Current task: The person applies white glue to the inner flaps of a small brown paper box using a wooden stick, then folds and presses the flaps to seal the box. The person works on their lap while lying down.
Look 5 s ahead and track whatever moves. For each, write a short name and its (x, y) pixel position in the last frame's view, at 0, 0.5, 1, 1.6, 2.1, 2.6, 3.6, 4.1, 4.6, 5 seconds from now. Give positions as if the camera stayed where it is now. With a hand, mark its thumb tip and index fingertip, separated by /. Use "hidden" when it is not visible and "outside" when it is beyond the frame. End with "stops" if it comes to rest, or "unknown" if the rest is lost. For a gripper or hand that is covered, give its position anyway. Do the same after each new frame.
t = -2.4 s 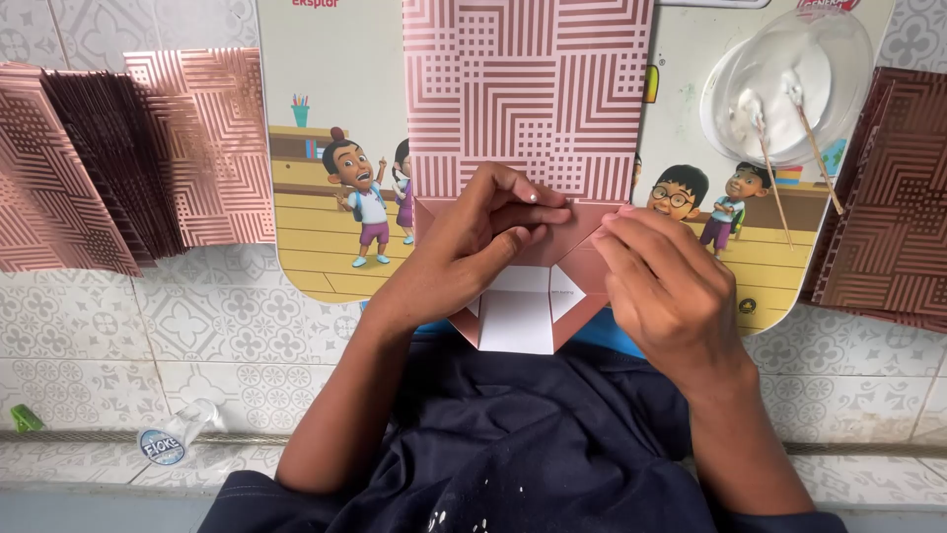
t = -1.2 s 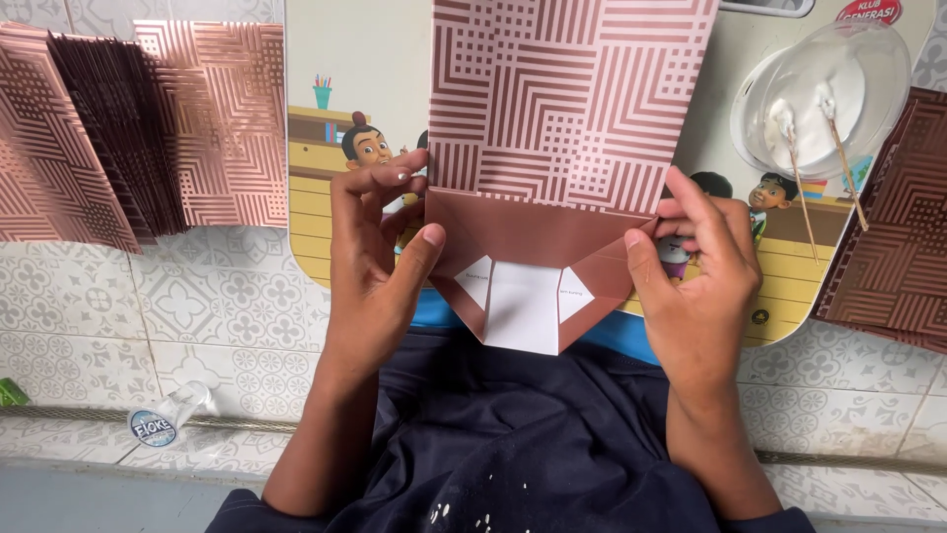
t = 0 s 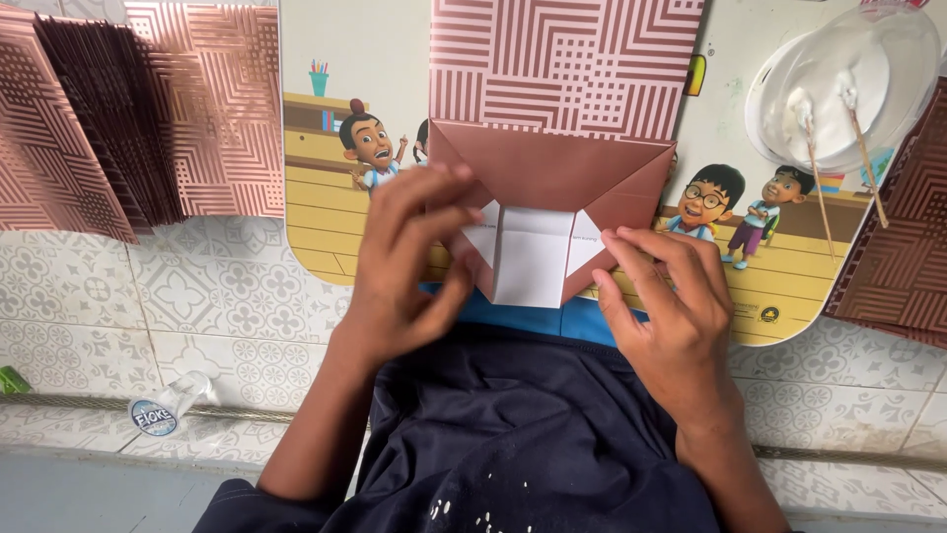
left hand: (472, 257)/(474, 220) (531, 333)/(543, 285) (535, 334)/(541, 286) (523, 338)/(539, 288) (523, 332)/(525, 284) (514, 325)/(520, 286) (519, 310)/(500, 295) (519, 332)/(526, 285) (509, 308)/(488, 311) (518, 292)/(489, 303)

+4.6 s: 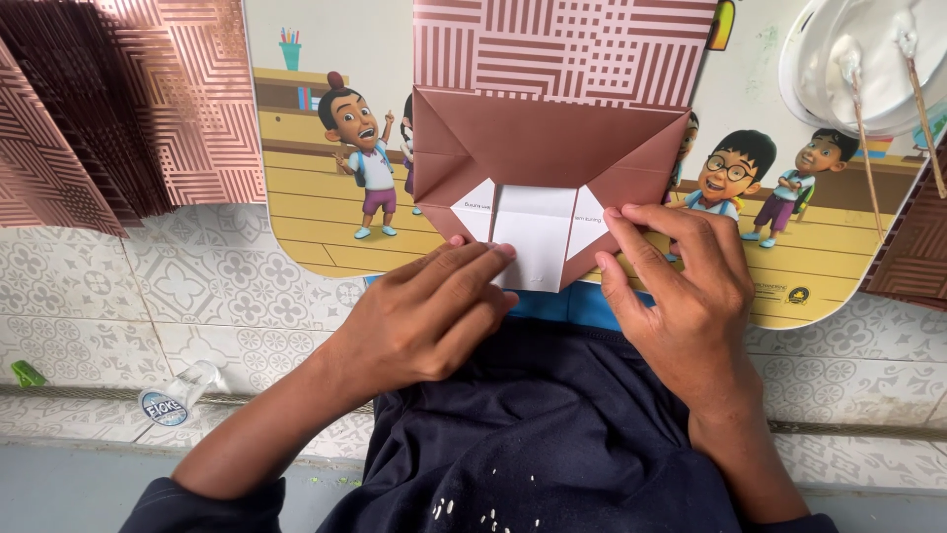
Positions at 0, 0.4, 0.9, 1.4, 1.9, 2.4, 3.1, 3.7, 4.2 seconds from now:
wooden glue stick with white tip: (863, 142) (863, 142) (863, 142) (863, 142) (863, 142) (860, 137) outside outside (836, 250)
left hand: (506, 293)/(483, 297) (515, 275)/(482, 289) (490, 248)/(457, 274) (522, 304)/(531, 181) (515, 317)/(530, 177) (503, 327)/(514, 186) (497, 299)/(492, 162) (504, 304)/(497, 168) (502, 295)/(513, 183)
right hand: (611, 253)/(607, 210) (611, 253)/(607, 210) (608, 254)/(607, 211) (637, 253)/(631, 222) (849, 253)/(942, 183) (832, 191)/(872, 180) outside outside outside

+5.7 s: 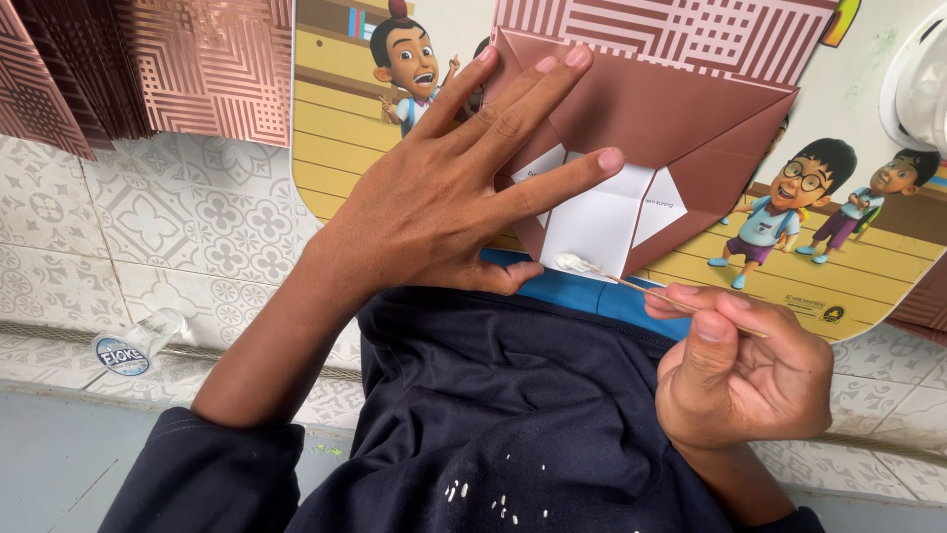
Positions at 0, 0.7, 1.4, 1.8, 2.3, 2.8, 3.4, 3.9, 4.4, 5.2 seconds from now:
wooden glue stick with white tip: (663, 299) (658, 298) (656, 295) (663, 294) (696, 309) (667, 300) (675, 303) (676, 303) (683, 310) (679, 292)
left hand: (520, 270)/(609, 156) (521, 272)/(612, 157) (521, 257)/(610, 157) (551, 261)/(606, 156) (554, 258)/(607, 158) (558, 261)/(604, 158) (560, 260)/(604, 162) (563, 264)/(605, 162) (559, 259)/(610, 160) (549, 263)/(610, 157)
right hand: (711, 320)/(750, 311) (696, 314)/(736, 311) (693, 307)/(728, 303) (713, 317)/(748, 310) (751, 331)/(788, 329) (706, 314)/(745, 312) (713, 316)/(755, 317) (711, 315)/(751, 315) (713, 318)/(753, 324) (712, 301)/(758, 298)

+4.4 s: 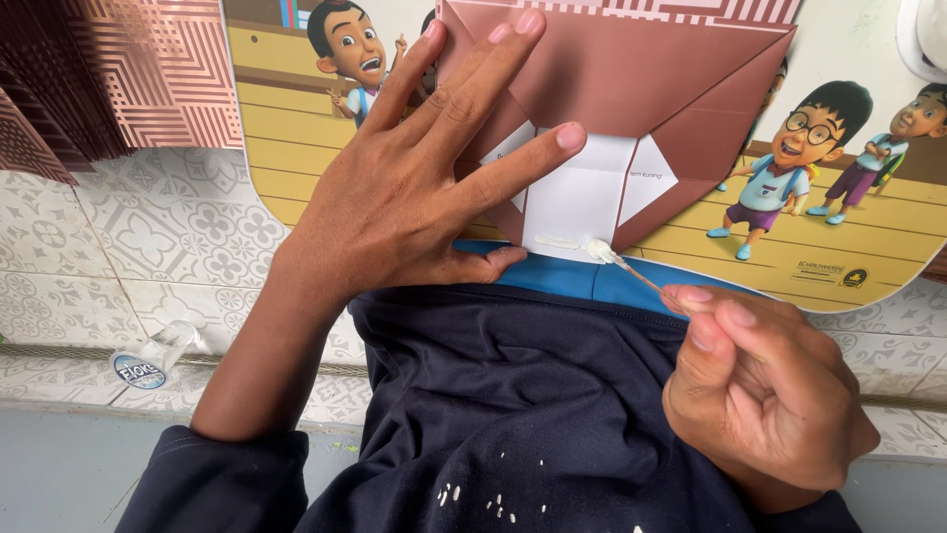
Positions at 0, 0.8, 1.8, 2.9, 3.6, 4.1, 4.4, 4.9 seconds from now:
wooden glue stick with white tip: (669, 298) (664, 278) (661, 279) (709, 288) (655, 273) (690, 278) (661, 280) (699, 295)
left hand: (536, 249)/(578, 136) (526, 254)/(577, 133) (522, 250)/(577, 132) (511, 247)/(579, 131) (536, 256)/(581, 130) (539, 259)/(581, 131) (534, 252)/(578, 131) (511, 253)/(583, 131)
right hand: (706, 303)/(748, 308) (703, 284)/(754, 278) (711, 290)/(763, 288) (776, 286)/(817, 297) (699, 271)/(748, 270) (751, 278)/(791, 283) (702, 275)/(751, 280) (758, 296)/(803, 298)

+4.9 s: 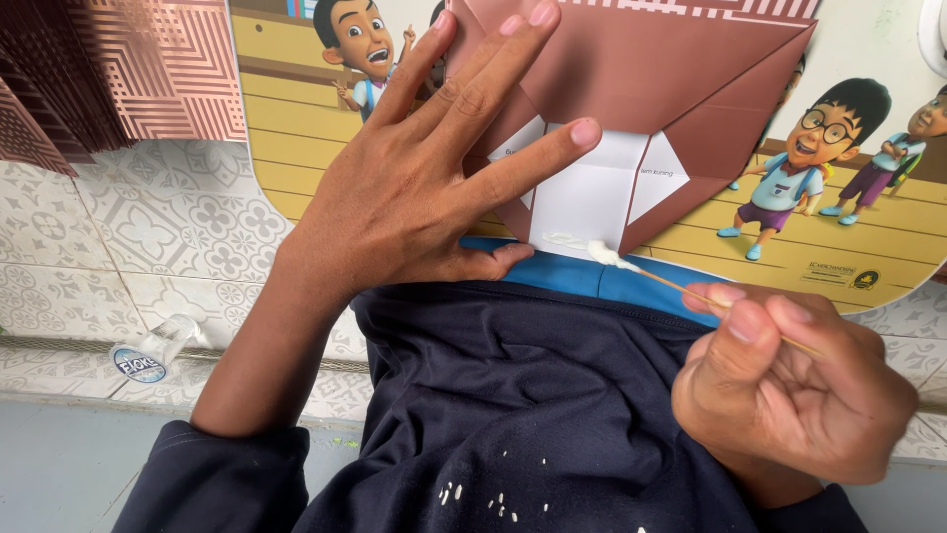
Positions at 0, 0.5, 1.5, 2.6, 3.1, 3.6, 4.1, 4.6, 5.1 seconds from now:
wooden glue stick with white tip: (706, 301) (712, 300) (671, 285) (755, 300) outside outside outside outside outside
left hand: (515, 254)/(591, 132) (531, 261)/(591, 132) (547, 260)/(590, 135) (539, 249)/(585, 136) (525, 245)/(576, 130) (530, 242)/(582, 130) (527, 245)/(575, 135) (534, 251)/(579, 137) (520, 244)/(576, 139)
right hand: (767, 303)/(813, 305) (778, 311)/(829, 310) (720, 288)/(768, 288) (842, 319)/(881, 315) unknown

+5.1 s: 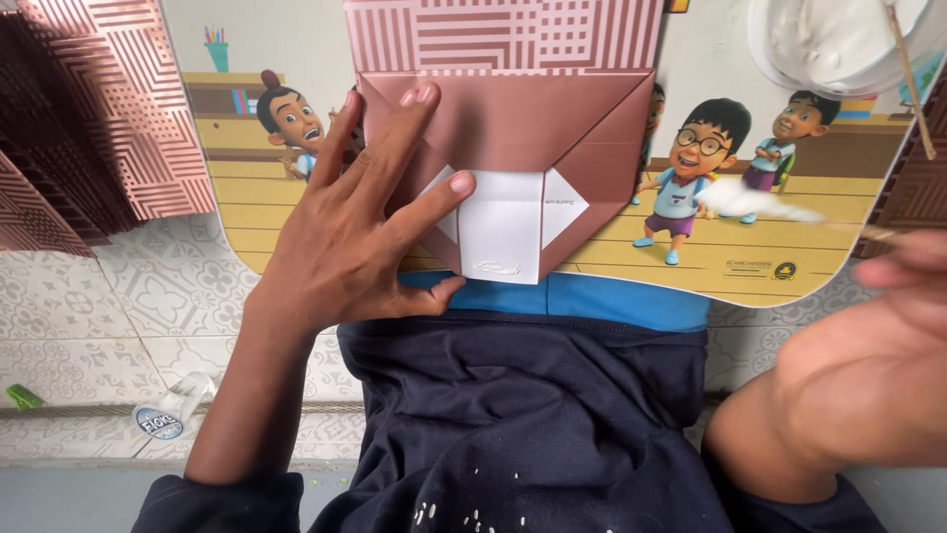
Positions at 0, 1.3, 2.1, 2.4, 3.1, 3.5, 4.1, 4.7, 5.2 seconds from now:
wooden glue stick with white tip: (843, 227) (660, 288) (659, 287) (687, 272) (669, 266) (678, 274) (679, 276) (686, 272) (678, 277)
right hand: outside/(939, 257) (706, 304)/(743, 286) (702, 301)/(740, 284) (736, 283)/(776, 270) (724, 264)/(755, 261) (734, 279)/(769, 275) (733, 281)/(770, 277) (735, 280)/(771, 281) (726, 285)/(762, 285)

